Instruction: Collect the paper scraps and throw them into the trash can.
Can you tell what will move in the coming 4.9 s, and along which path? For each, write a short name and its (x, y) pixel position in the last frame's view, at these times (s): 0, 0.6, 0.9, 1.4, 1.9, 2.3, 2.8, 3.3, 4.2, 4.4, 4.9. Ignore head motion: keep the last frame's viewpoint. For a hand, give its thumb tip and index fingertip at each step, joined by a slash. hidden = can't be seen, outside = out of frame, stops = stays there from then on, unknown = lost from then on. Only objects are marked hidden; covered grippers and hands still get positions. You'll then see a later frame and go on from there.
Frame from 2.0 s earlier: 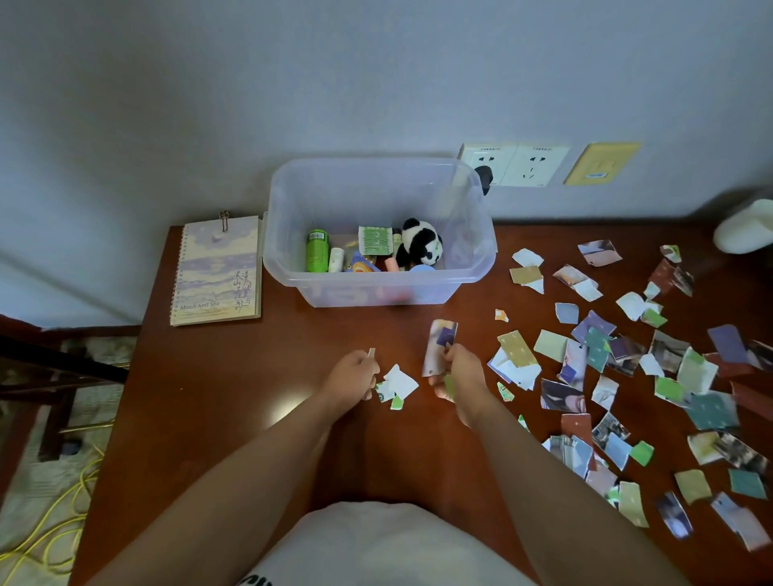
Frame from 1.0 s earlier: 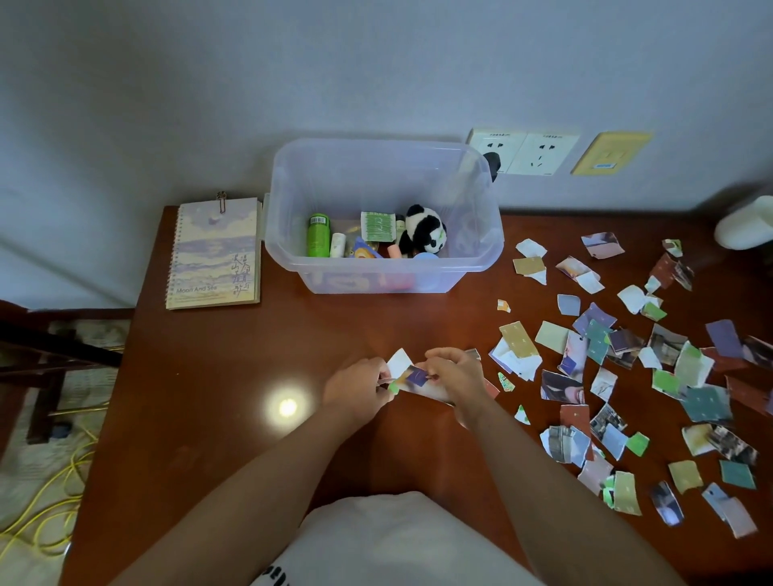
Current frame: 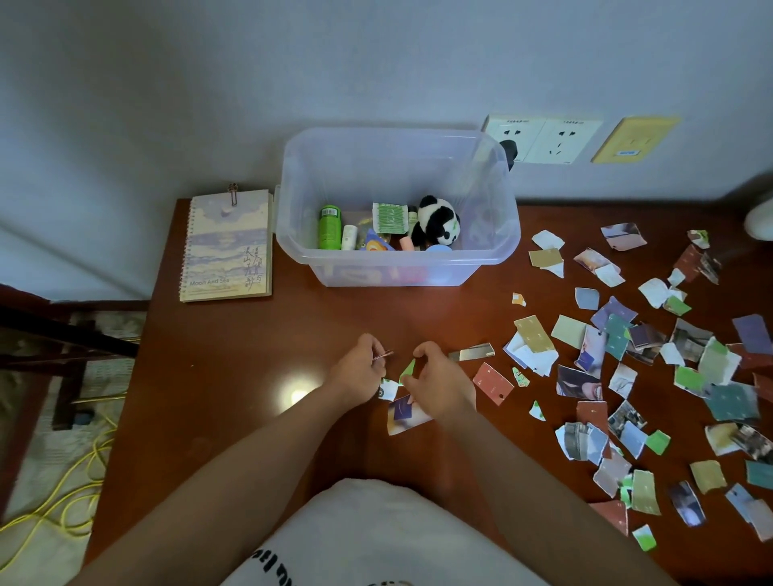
bunch of purple and pink paper scraps: (408, 413) (408, 414) (414, 410) (490, 400) (502, 416) (499, 420) (506, 426) (517, 410) (530, 450) stops
bunch of white and green paper scraps: (384, 372) (389, 381) (387, 379) (435, 359) (468, 377) (451, 391) (466, 376) (493, 381) (489, 368) (487, 358) (482, 352)
left hand: (379, 355)/(381, 355) (390, 389)/(386, 368) (389, 382)/(383, 383) (437, 356)/(449, 366) (472, 394)/(475, 389) (458, 411)/(449, 391) (473, 375)/(471, 385) (495, 389)/(501, 370) (496, 365)/(490, 371) (490, 358)/(482, 357) (484, 361)/(470, 344)
right hand: (406, 374)/(415, 354) (411, 377)/(424, 367) (418, 380)/(423, 384) (489, 378)/(491, 374) (519, 380)/(522, 364) (520, 381)/(518, 374) (524, 385)/(523, 381) (534, 383)/(525, 380) (534, 413)/(542, 396) (539, 405)/(540, 395) (537, 401)/(535, 394)

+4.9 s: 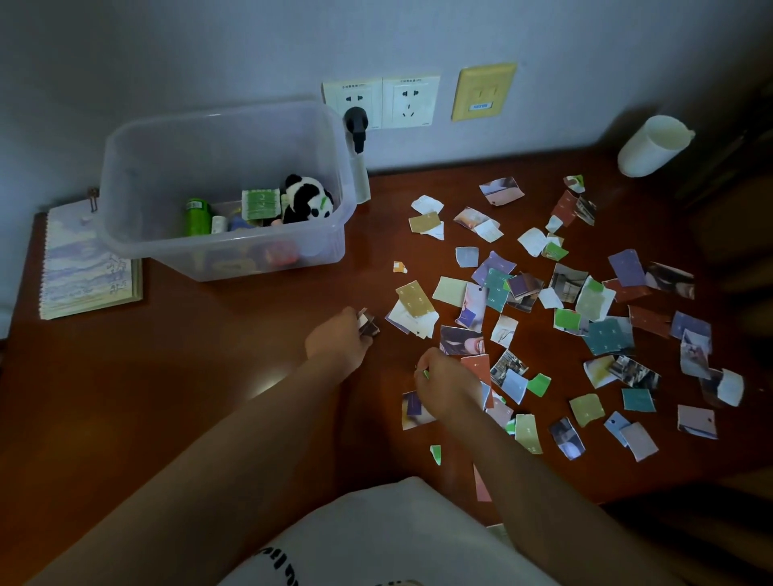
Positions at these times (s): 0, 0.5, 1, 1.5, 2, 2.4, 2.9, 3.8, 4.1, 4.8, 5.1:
bunch of purple and pink paper scraps: (417, 408) (362, 417) outside outside outside (64, 570) hidden hidden hidden hidden hidden
bunch of white and green paper scraps: (366, 325) (316, 367) outside outside outside outside hidden hidden hidden hidden hidden
left hand: (368, 333)/(355, 319) (322, 367)/(321, 376) outside outside outside outside (96, 557)/(93, 563) outside outside outside outside
right hand: (421, 364)/(423, 358) (366, 372)/(366, 373) (82, 558)/(85, 555) outside outside (48, 548)/(53, 545) (83, 537)/(88, 532) outside outside outside outside

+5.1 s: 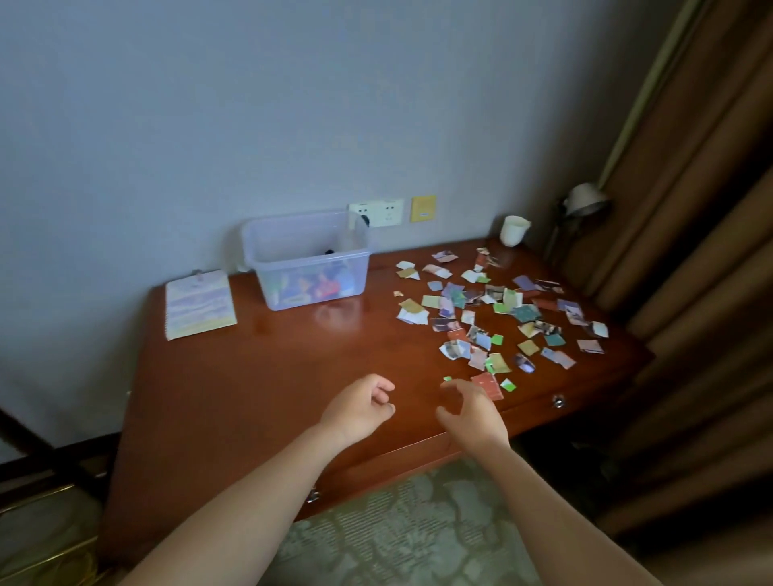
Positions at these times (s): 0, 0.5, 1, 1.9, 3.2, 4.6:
bunch of blue and red paper scraps: (455, 349) (455, 349) (458, 342) (454, 342) (481, 382) (442, 382)
bunch of pink, green and photo scraps: (479, 359) (479, 359) (483, 355) (480, 336) (505, 377) (487, 367)
left hand: (395, 403)/(395, 387) (452, 383)/(452, 370) (463, 340)/(456, 332) (457, 326)/(452, 334) (492, 379)/(470, 366) (445, 370)/(436, 372)
right hand: (435, 404)/(440, 378) (491, 395)/(492, 374) (478, 355)/(489, 345) (476, 327)/(487, 333) (507, 387)/(498, 375) (481, 365)/(481, 366)

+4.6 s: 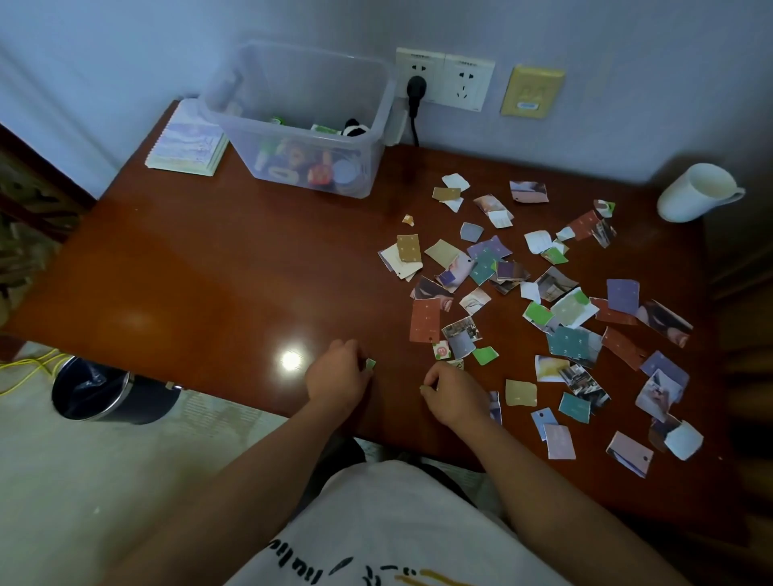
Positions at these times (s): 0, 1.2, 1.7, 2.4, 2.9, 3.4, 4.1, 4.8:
bunch of blue and red paper scraps: (365, 367) (427, 352) (435, 348) (403, 372) (386, 375) (379, 382) (383, 377) (420, 322)
bunch of pink, green and photo scraps: (434, 387) (464, 342) (466, 338) (472, 379) (442, 374) (437, 384) (447, 395) (457, 333)
left hand: (371, 359)/(362, 354) (440, 343)/(436, 345) (442, 348)/(436, 339) (411, 353)/(421, 352) (394, 381)/(391, 363) (384, 387)/(373, 373) (383, 385)/(377, 374) (419, 321)/(419, 325)
right hand: (424, 381)/(425, 381) (464, 340)/(475, 336) (466, 335)/(471, 343) (455, 358)/(456, 359) (450, 373)/(451, 363) (427, 363)/(427, 373) (432, 369)/(427, 367) (460, 338)/(458, 315)

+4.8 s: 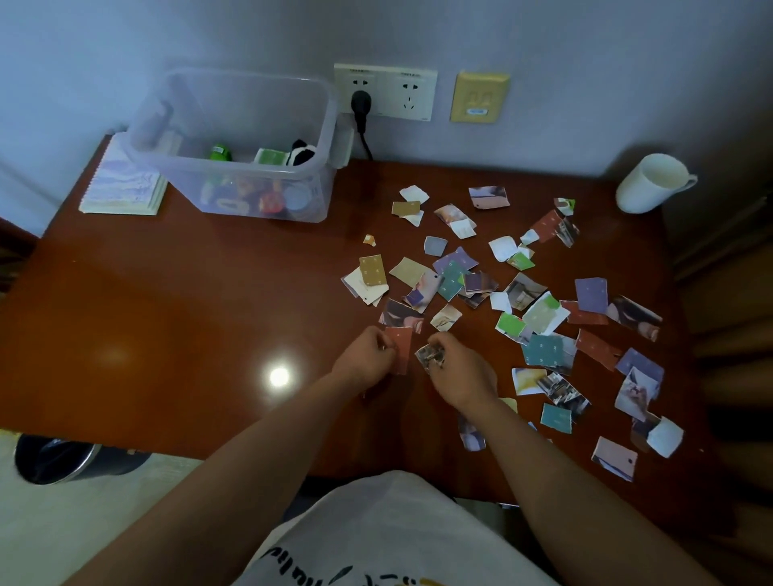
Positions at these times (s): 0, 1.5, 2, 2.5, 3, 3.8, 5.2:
bunch of blue and red paper scraps: (391, 350) (246, 423) outside outside outside (38, 451) hidden
bunch of pink, green and photo scraps: (431, 356) (322, 393) (0, 508) outside outside (56, 426) hidden
red rectangular paper scrap: (399, 348) (277, 396) hidden hidden hidden hidden hidden
left hand: (390, 349)/(390, 354) (238, 413)/(242, 398) outside outside outside (35, 432)/(38, 441) outside
right hand: (434, 362)/(429, 336) (306, 379)/(288, 379) outside outside outside (45, 424)/(45, 426) outside

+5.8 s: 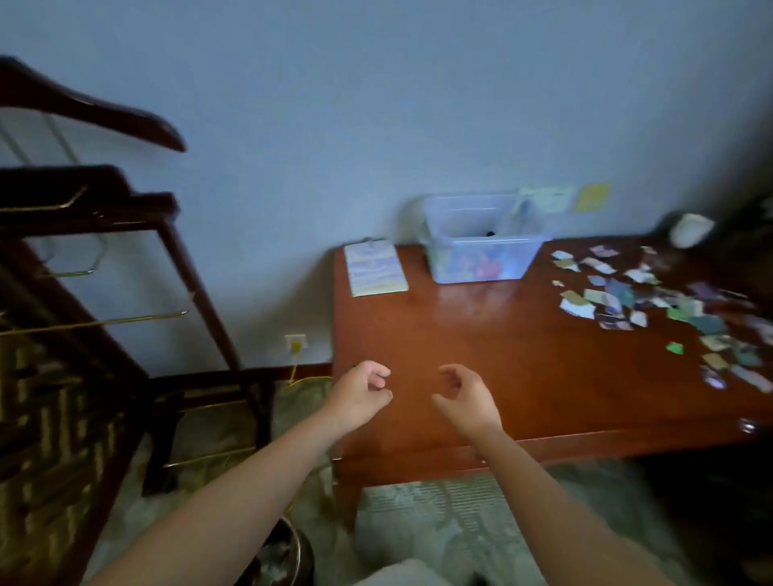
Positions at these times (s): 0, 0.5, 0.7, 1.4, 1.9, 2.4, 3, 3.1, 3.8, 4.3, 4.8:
pink and blue paper scraps: (751, 378) (751, 378) (751, 378) (751, 378) (745, 374) (734, 375) (744, 355) (733, 359) (725, 366) (727, 365) (753, 350)
left hand: (391, 391)/(389, 375) (600, 377)/(593, 358) (659, 383)/(652, 364) (733, 362)/(727, 353) (720, 355)/(703, 345) (714, 356)/(699, 341) (692, 335)/(700, 343) (709, 344)/(702, 350) (709, 368)/(697, 365) (714, 372)/(717, 363) (753, 377)/(739, 368)
right hand: (433, 394)/(437, 367) (638, 386)/(643, 360) (702, 394)/(708, 369) outside (753, 377)/(757, 367) (743, 371)/(743, 368) (738, 338)/(740, 344) (735, 356)/(725, 351) (736, 366)/(716, 353) (732, 365)/(723, 359) (759, 347)/(754, 342)

